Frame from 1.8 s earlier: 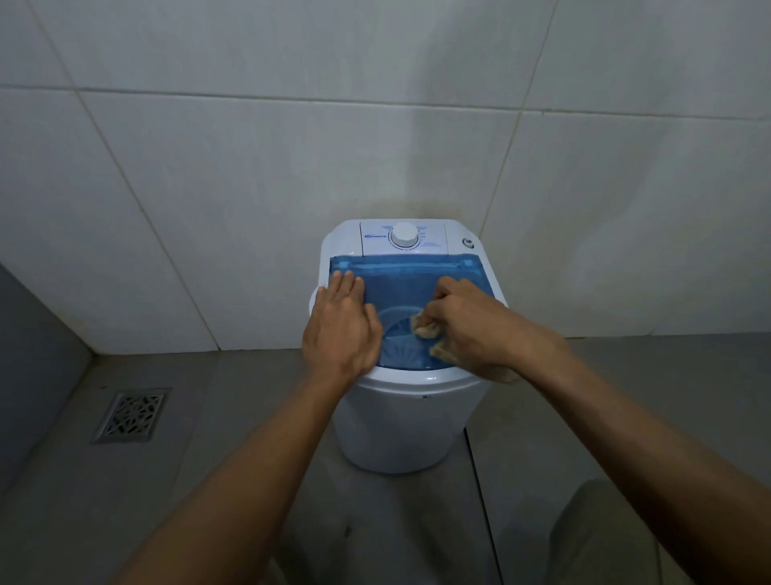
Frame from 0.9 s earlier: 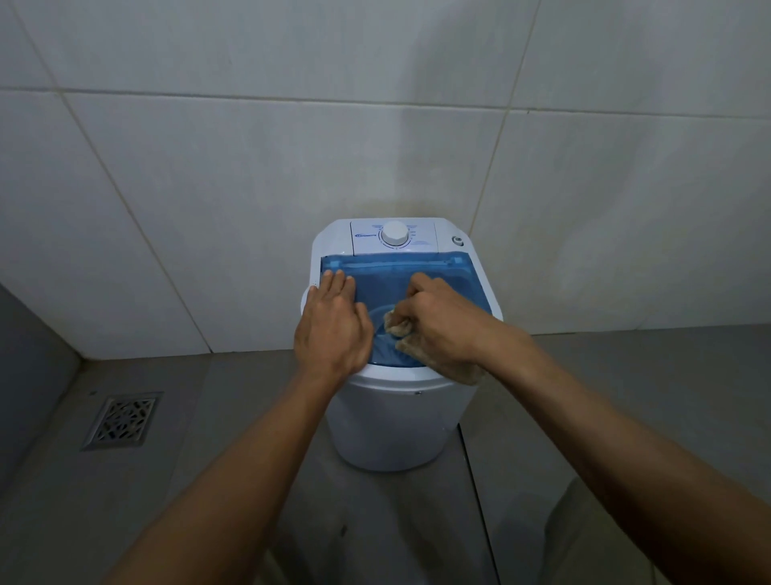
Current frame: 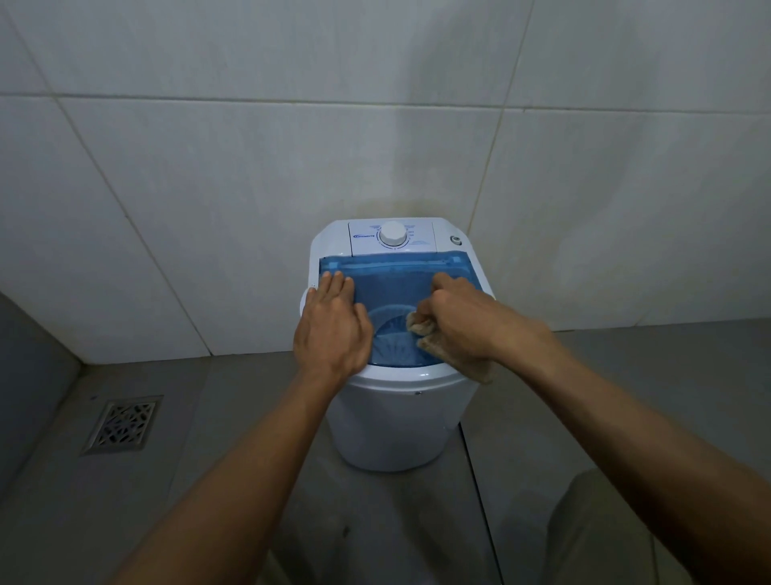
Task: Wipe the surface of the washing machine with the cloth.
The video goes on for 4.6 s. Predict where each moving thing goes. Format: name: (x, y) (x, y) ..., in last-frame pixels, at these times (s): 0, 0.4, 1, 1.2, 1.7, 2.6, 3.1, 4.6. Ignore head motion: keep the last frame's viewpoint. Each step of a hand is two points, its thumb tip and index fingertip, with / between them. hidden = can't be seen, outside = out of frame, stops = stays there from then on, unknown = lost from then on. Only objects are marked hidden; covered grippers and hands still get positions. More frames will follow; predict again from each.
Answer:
frayed beige cloth: (442, 346) (448, 347) (447, 318) (438, 317) (435, 314) (447, 309) (362, 329) (350, 275)
left hand: (353, 304)/(350, 296) (356, 304)/(351, 296) (354, 304)/(351, 295) (354, 302)/(353, 299) (355, 305)/(352, 291) (355, 304)/(352, 281) (266, 264)/(303, 260) (266, 251)/(311, 250)
right hand: (418, 334)/(409, 312) (426, 344)/(417, 317) (432, 339)/(412, 309) (407, 340)/(388, 303) (395, 329)/(389, 289) (428, 307)/(423, 273) (332, 362)/(310, 322) (311, 288)/(311, 254)

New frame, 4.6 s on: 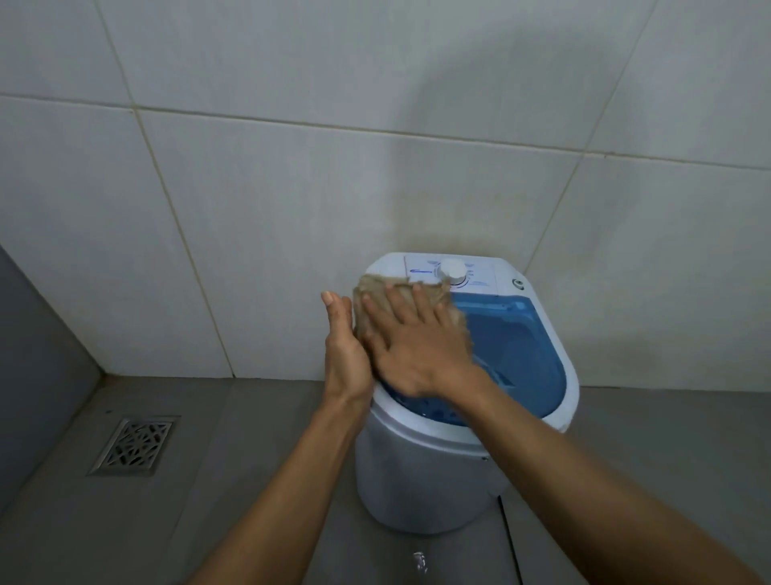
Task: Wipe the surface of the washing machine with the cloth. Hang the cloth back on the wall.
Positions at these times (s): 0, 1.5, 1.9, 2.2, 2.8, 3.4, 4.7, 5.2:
frayed beige cloth: (410, 316) (504, 346) (492, 356) (487, 357) (486, 360) (483, 328) hidden hidden
left hand: (332, 286)/(371, 286) (426, 338)/(405, 302) (450, 337)/(423, 321) (468, 348)/(445, 346) (440, 297)/(434, 300) (460, 255)/(456, 258) unknown
right hand: (368, 327)/(368, 289) (477, 342)/(474, 304) (508, 326)/(501, 310) (488, 309)/(483, 293) (484, 315)/(474, 299) (489, 268)/(489, 264) unknown

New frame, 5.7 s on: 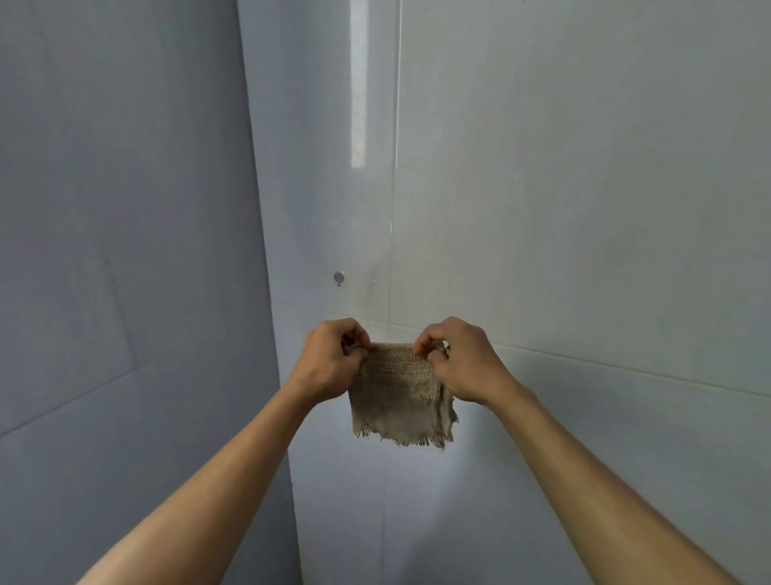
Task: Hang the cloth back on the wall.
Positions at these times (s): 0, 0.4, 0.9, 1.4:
frayed beige cloth: (402, 394) (321, 324) (332, 304) (332, 313)
left hand: (357, 351)/(367, 350) (293, 295)/(312, 295) (312, 273)/(326, 278) (318, 300)/(330, 294)
right hand: (439, 351)/(416, 353) (350, 303)/(333, 296) (354, 294)/(347, 278) (351, 322)/(343, 292)

